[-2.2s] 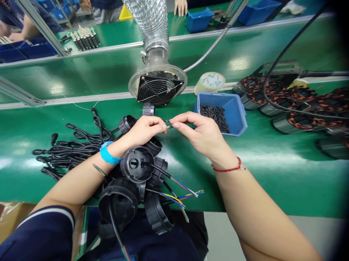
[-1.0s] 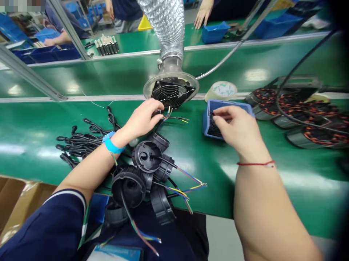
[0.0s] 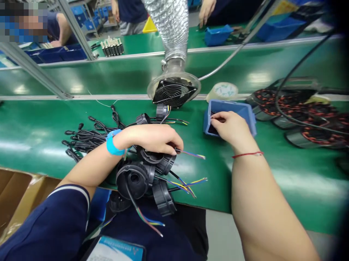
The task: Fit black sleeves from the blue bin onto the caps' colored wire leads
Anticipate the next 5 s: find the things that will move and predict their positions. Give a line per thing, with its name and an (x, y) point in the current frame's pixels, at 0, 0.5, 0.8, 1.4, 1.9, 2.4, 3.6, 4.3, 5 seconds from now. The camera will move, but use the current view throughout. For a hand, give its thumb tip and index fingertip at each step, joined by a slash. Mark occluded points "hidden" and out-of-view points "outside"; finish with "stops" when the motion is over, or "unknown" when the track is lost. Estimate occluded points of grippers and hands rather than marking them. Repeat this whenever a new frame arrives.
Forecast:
black round cap with colored leads: (151, 153) (157, 139) (158, 140) (159, 140) (159, 140) (159, 140) (158, 139) (157, 139) (156, 141)
small black sleeve: hidden (214, 114) (207, 115) (205, 116) (203, 117) (191, 121) (195, 117) (188, 126) (186, 124)
left hand: (174, 153)/(177, 152) (186, 121)/(184, 124) (187, 124)/(184, 128) (188, 125)/(184, 128) (188, 124)/(183, 128) (187, 115)/(179, 124) (184, 117)/(179, 125) (184, 122)/(177, 130) (180, 122)/(172, 131)
right hand: (211, 121)/(209, 120) (218, 112)/(217, 110) (212, 112)/(210, 110) (210, 115)/(208, 113) (210, 116)/(208, 113) (194, 123)/(191, 119) (197, 119)/(196, 116) (187, 126)/(184, 127) (193, 121)/(188, 121)

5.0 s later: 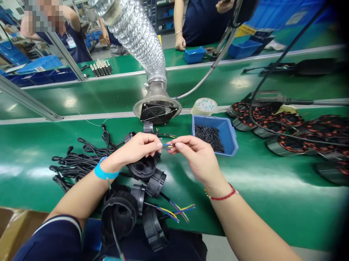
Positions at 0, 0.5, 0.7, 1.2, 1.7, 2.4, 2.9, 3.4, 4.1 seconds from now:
right hand: (176, 144)/(172, 143) (173, 142)/(167, 144) (170, 143)/(165, 145) (176, 142)/(175, 145) unknown

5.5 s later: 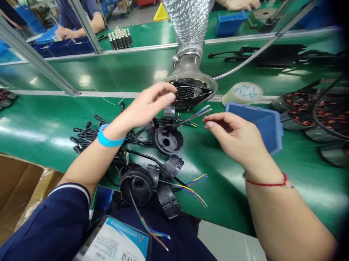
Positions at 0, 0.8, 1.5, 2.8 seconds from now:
large black cap with colored leads: (136, 186) (136, 186) (145, 174) (149, 161)
black ribbed cap with colored leads: (168, 201) (168, 201) (169, 190) (173, 182)
small black ribbed cap: (153, 175) (153, 175) (131, 176) (129, 167)
black round cap with cable: hidden (115, 201) (115, 212) (141, 196)
bundle of black cables: (104, 141) (103, 147) (98, 151) (102, 148)
left hand: (172, 100)/(173, 98) (120, 133)/(119, 128) (117, 208)/(114, 195) (119, 133)/(114, 132)
right hand: (207, 124)/(203, 120) (192, 214)/(185, 188) (157, 192)/(156, 176) (144, 202)/(146, 199)

